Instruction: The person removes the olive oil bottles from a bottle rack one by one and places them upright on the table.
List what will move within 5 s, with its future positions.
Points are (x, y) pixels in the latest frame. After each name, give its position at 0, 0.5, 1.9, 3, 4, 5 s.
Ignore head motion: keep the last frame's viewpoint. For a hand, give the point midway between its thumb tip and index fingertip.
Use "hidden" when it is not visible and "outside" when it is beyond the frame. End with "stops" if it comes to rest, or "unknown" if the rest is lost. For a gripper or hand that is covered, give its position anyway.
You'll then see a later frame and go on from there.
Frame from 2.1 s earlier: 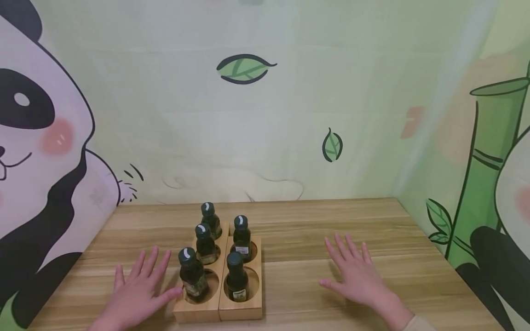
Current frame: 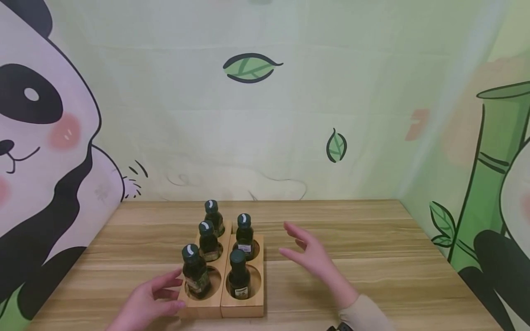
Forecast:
dark olive oil bottle with white-marked cap: (244, 235) (244, 235) (244, 235) (245, 236) (245, 235) (274, 221)
right hand: (278, 230) (273, 227) (251, 220) (243, 216) (243, 214) (273, 199)

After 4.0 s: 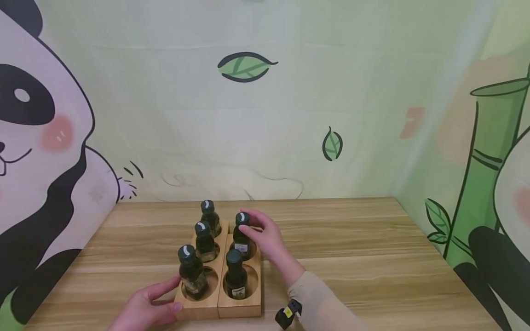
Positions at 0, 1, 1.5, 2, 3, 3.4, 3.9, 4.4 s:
dark olive oil bottle with white-marked cap: (242, 234) (271, 220) (295, 224) (308, 226) stops
right hand: (240, 214) (270, 198) (291, 201) (303, 203) (308, 205) (310, 207) (316, 211) (319, 210)

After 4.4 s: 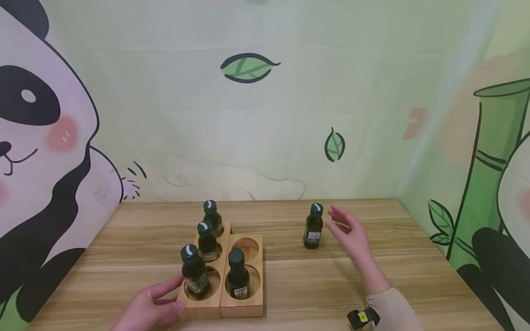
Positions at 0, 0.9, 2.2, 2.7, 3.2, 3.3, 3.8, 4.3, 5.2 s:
right hand: (321, 210) (301, 216) (254, 235) (241, 243) (234, 249) (233, 249) (232, 251) (232, 251) (237, 241)

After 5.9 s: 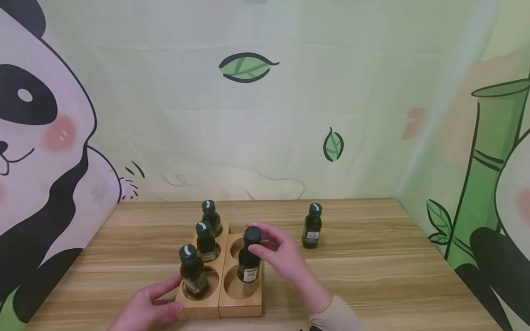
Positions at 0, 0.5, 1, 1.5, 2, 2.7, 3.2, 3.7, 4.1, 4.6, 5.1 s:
dark olive oil bottle with plain cap: (250, 257) (265, 252) (281, 251) (295, 250) (305, 249) (322, 244) (332, 239) (334, 232) (332, 229) stops
right hand: (247, 230) (263, 226) (277, 225) (290, 225) (300, 224) (316, 220) (325, 215) (327, 209) (327, 207) (324, 205) (323, 205)

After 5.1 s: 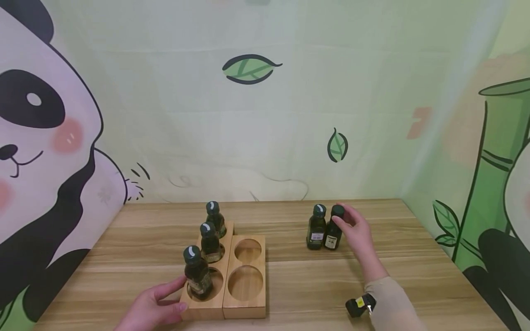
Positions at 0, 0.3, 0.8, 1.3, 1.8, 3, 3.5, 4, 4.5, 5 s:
right hand: (327, 206) (327, 206) (328, 206) (334, 213) (339, 219) (307, 231) (283, 235) (258, 238) (238, 239) (221, 238)

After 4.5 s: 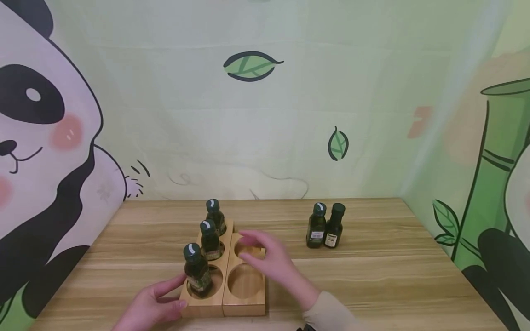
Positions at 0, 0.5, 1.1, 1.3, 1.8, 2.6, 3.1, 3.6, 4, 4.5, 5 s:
dark olive oil bottle with white-marked cap: (197, 269) (197, 269) (197, 269) (197, 269) (197, 269) (197, 270) (197, 269) (199, 263) (205, 257) (229, 247) (259, 241)
right hand: (238, 237) (221, 236) (203, 240) (198, 241) (194, 242) (192, 243) (192, 242) (195, 237) (203, 230) (227, 221) (257, 215)

